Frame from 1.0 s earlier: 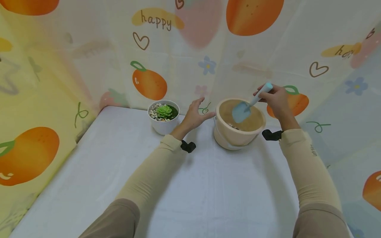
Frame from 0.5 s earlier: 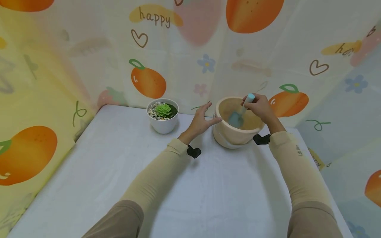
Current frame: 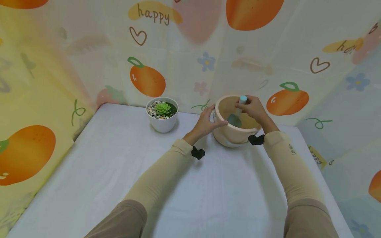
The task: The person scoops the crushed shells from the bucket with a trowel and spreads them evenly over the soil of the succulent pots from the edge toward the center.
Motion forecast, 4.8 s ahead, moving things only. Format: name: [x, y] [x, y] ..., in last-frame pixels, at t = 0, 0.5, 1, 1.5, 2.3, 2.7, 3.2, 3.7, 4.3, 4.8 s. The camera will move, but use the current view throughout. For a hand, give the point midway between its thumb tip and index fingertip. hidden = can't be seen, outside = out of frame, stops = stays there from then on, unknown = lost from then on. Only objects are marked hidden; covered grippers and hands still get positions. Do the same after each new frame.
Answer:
right hand: [233, 105] [235, 105] [238, 108] [233, 105] [230, 106] [231, 106] [236, 104] [246, 100] [248, 99] [234, 103]

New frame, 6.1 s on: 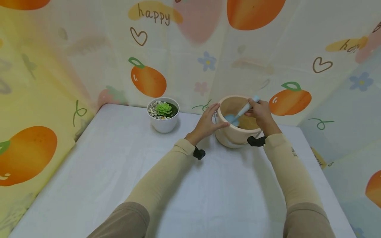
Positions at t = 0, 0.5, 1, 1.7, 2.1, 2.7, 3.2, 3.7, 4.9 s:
light blue trowel: [241, 112] [244, 110] [249, 107] [252, 106] [252, 105] [251, 102] [248, 99] [243, 99] [224, 97]
left hand: [220, 114] [220, 114] [220, 114] [219, 114] [218, 115] [215, 113] [211, 111] [203, 109] [182, 104]
right hand: [243, 100] [253, 98] [260, 96] [265, 96] [266, 95] [265, 92] [262, 90] [257, 90] [237, 89]

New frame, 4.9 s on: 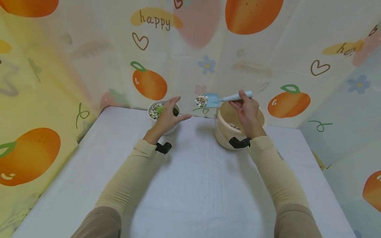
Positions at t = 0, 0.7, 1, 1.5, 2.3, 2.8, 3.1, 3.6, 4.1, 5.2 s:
light blue trowel: [223, 99] [211, 96] [206, 95] [197, 97] [189, 102] [187, 102] [186, 103] [184, 103] [182, 102] [180, 101]
left hand: [182, 106] [171, 104] [167, 105] [160, 107] [155, 111] [154, 111] [154, 112] stops
right hand: [236, 91] [223, 89] [218, 88] [208, 90] [197, 94] [194, 96] [192, 96] [190, 97] [187, 96] [184, 96]

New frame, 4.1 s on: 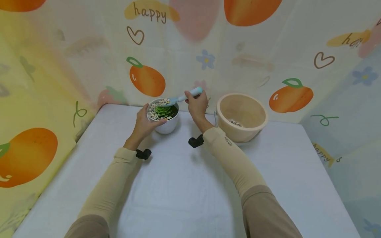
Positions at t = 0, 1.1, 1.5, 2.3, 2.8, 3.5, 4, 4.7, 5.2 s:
light blue trowel: [180, 99] [179, 98] [176, 98] [175, 98] [175, 99] [174, 100] stops
right hand: [185, 92] [183, 92] [179, 91] [177, 92] [176, 92] [174, 93] stops

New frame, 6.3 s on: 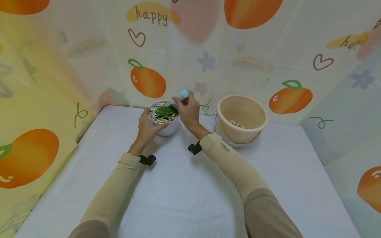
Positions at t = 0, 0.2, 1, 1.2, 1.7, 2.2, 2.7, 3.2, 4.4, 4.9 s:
light blue trowel: [173, 101] [173, 101] [173, 99] [174, 99] [172, 99] [176, 98] [184, 98] [188, 99] [216, 94] [236, 96]
right hand: [174, 95] [174, 95] [173, 89] [173, 89] [171, 91] [178, 89] [189, 87] [193, 90] [225, 85] [246, 87]

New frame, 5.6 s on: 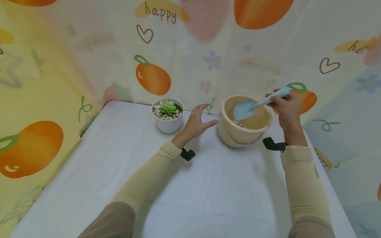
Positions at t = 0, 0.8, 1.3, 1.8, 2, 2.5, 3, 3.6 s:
light blue trowel: [260, 104] [249, 115] [242, 114] [242, 114] [242, 114] [243, 112] [248, 111] [252, 108]
left hand: [209, 112] [224, 115] stops
right hand: [266, 94] [245, 107] [240, 107] [239, 106] [239, 105] [242, 102] [254, 99] [264, 97]

